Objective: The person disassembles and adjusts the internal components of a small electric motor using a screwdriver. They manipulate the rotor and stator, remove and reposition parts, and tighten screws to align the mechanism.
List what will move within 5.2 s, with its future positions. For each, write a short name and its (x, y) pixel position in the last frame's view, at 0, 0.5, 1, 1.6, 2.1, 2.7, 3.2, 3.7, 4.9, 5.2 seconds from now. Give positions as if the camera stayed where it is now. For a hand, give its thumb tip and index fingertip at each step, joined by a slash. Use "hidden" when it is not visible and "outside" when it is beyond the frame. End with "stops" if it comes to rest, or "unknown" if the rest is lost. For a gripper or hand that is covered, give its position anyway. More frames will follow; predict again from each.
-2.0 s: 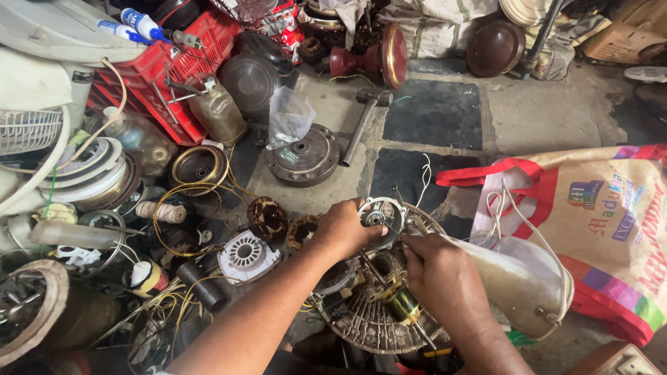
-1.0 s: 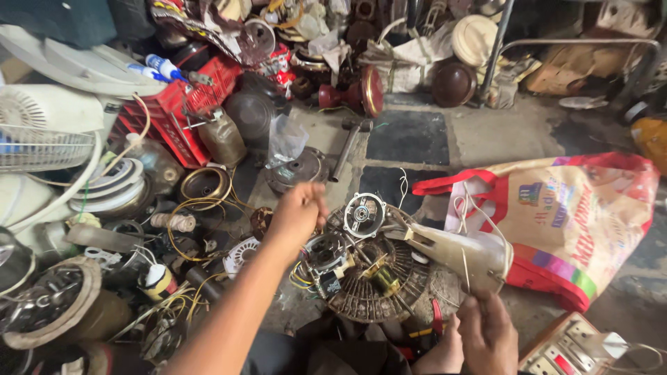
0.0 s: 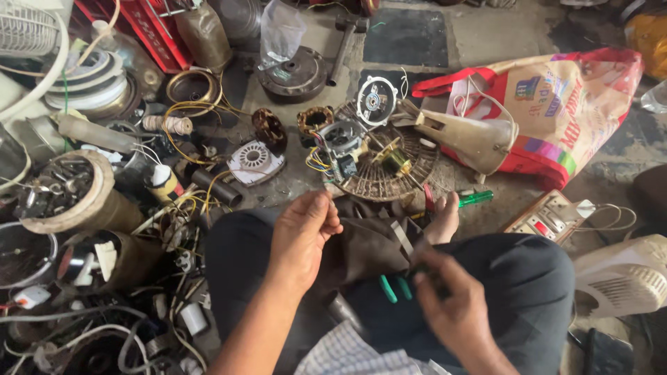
screwdriver with dark green handle: (413, 260) (395, 249) (367, 279) hidden hidden hidden hidden hidden hidden hidden
red-handled cutting pliers: (426, 200) (426, 200) (426, 200) (426, 200) hidden hidden (392, 210) (419, 212) (410, 190) (412, 195)
small metal screw: (329, 195) (345, 219) (340, 224) (347, 203) (353, 186) (352, 184) hidden hidden (396, 158) (399, 165)
left hand: (320, 204)/(330, 201) (335, 218)/(340, 215) (338, 222)/(337, 222) (349, 221)/(346, 219) (352, 197)/(353, 183) (343, 186)/(352, 186) (378, 199)/(385, 205) (399, 176)/(403, 178) (391, 165)/(400, 149) (393, 170)/(399, 162)
right hand: (420, 280)/(422, 258) (402, 264)/(402, 250) (373, 288)/(375, 272) (369, 351)/(366, 343) (411, 208)/(423, 197) (448, 173)/(451, 158) (392, 253)/(396, 234) (410, 217)/(408, 191) (404, 214)/(401, 182) (399, 214)/(391, 202)

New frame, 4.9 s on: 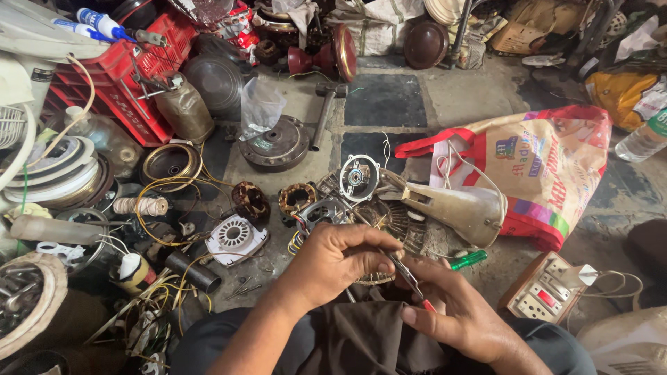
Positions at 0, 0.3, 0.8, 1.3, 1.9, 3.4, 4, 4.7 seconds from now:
round silver motor end housing: (359, 177) (359, 177) (359, 177) (359, 177) (350, 173) (343, 177) (339, 174) hidden
red-handled cutting pliers: (413, 284) (414, 285) (405, 329) hidden hidden hidden (373, 349) (373, 349)
small metal screw: (395, 257) (398, 259) (375, 237) hidden hidden hidden hidden hidden
left hand: (391, 266)/(398, 246) (392, 266)/(398, 255) (368, 236)/(371, 233) (355, 196)/(357, 196) (341, 168)/(340, 163) (336, 185)/(334, 167) (334, 178)/(331, 162) unknown
right hand: (409, 315)/(400, 268) (403, 309)/(391, 289) (397, 288)/(402, 262) (379, 212)/(383, 202) (392, 184)/(392, 180) (356, 174)/(356, 166) (352, 173)/(353, 166) outside

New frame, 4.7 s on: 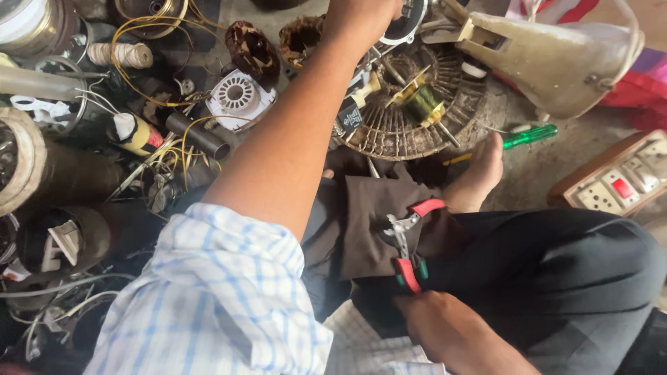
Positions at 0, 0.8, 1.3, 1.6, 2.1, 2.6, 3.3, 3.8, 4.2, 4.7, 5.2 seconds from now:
screwdriver with dark green handle: hidden hidden (454, 33) (453, 35) (449, 35) (438, 26) (447, 25) (446, 27) (444, 27) (442, 31) (440, 25)
right hand: (429, 303)/(421, 295) (464, 157)/(454, 118) (458, 48)/(450, 18) (455, 52)/(446, 20) (448, 50)/(444, 19) (436, 48)/(432, 23) (452, 39)/(442, 15) (449, 42)/(437, 21) (444, 44)/(435, 23) (452, 43)/(443, 28) (441, 39)/(434, 21)

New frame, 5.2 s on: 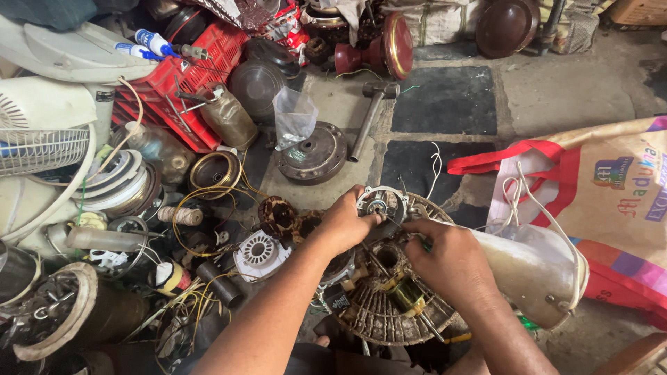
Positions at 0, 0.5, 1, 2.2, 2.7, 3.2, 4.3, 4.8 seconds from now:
screwdriver with dark green handle: (412, 231) (421, 223) (464, 228) hidden (365, 197) (372, 195) (400, 208) (396, 207)
left hand: (379, 218)/(365, 189) (378, 218)/(362, 188) (380, 222)/(370, 196) (374, 223)/(368, 201) (375, 227)/(371, 193) (377, 227)/(372, 198) (371, 221)/(379, 191) (380, 221)/(377, 195)
right hand: (412, 244)/(408, 226) (411, 233)/(418, 220) (450, 239)/(454, 231) (392, 204)/(395, 204) (391, 205)/(388, 206) (390, 200)/(387, 200) (387, 219)/(396, 218) (389, 219)/(392, 213)

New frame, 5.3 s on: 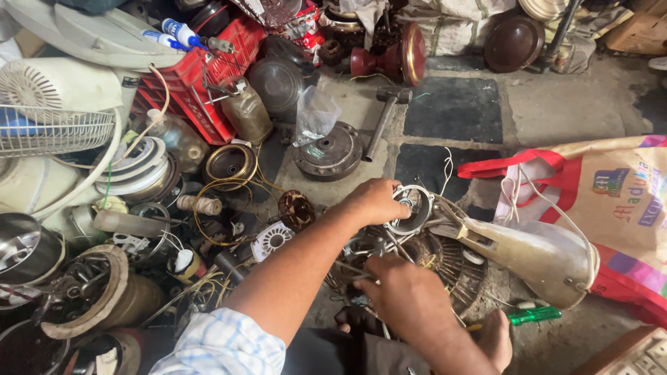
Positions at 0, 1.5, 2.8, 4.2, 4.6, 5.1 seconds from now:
screwdriver with dark green handle: (367, 274) (443, 237) (417, 219) (427, 226) stops
left hand: (406, 214)/(397, 183) (404, 211)/(396, 201) (404, 221)/(399, 194) (403, 215)/(398, 199) (401, 219)/(394, 197) (399, 218)/(389, 209)
right hand: (360, 285)/(374, 271) (446, 249)/(446, 232) (433, 228)/(430, 224) (434, 242)/(426, 225) (431, 229)/(421, 219) (431, 238)/(430, 236)

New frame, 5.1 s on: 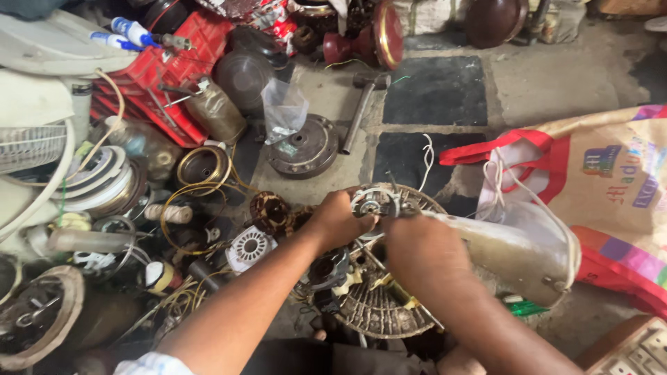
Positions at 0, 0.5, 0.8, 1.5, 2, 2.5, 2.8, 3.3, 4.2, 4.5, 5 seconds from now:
screwdriver with dark green handle: (392, 230) (393, 234) (393, 234) (388, 231) (392, 230) (387, 227) (384, 224) (399, 233) (383, 224) (391, 228) (405, 234)
left hand: (371, 222)/(362, 211) (372, 219)/(372, 199) stops
right hand: (399, 245)/(400, 242) (404, 248)/(395, 229) (401, 246)/(392, 229) (396, 252)/(391, 233) (406, 248)/(396, 227) (398, 247)/(390, 232) (397, 244)/(386, 226) (411, 265)/(404, 239) (399, 250)/(389, 232) (396, 237)/(387, 226) (414, 251)/(406, 231)

